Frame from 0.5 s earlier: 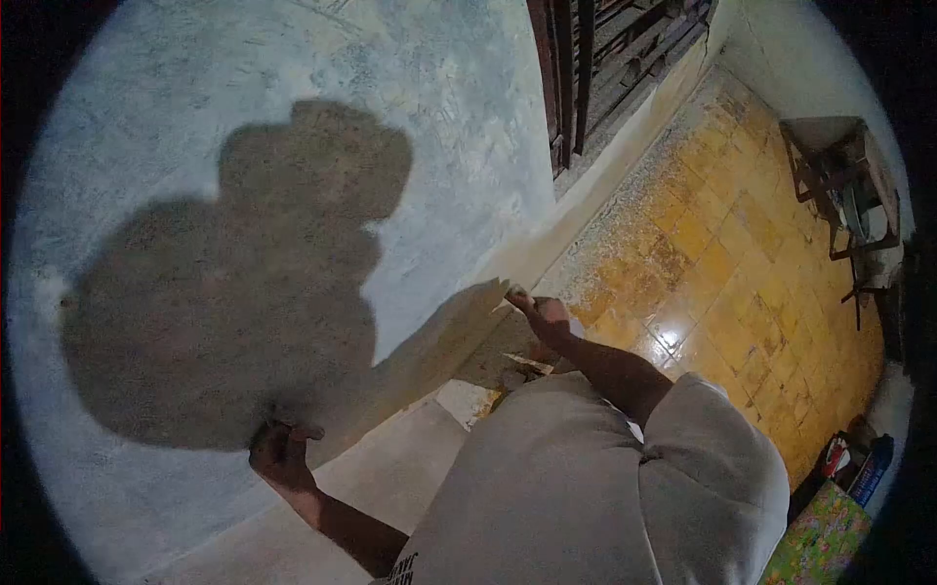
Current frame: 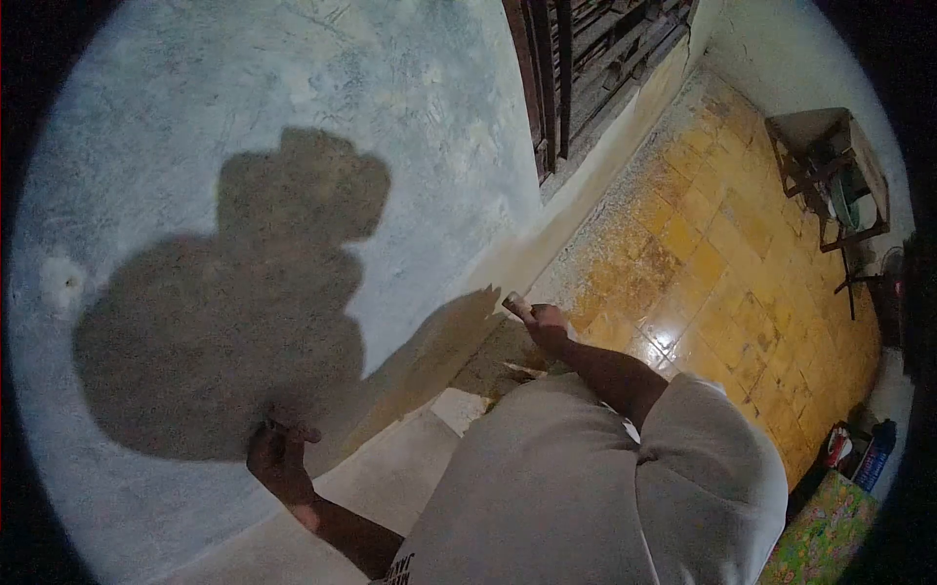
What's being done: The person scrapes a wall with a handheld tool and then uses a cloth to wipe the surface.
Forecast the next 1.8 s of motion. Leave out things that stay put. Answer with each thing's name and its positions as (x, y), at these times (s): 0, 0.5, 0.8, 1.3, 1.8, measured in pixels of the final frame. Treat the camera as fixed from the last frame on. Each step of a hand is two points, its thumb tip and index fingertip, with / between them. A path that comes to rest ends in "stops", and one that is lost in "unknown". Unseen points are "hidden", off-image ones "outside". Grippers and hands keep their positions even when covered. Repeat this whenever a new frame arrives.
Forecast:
handheld scraper tool: (517, 306) (515, 299) (505, 291) (510, 299) (520, 303)
small folded brownish cloth: (291, 429) (291, 438) (292, 452) (289, 449) (285, 434)
left hand: (294, 425)/(295, 432) (289, 441)/(286, 444) (292, 458)/(284, 445) (291, 450)/(283, 443) (283, 439)/(283, 441)

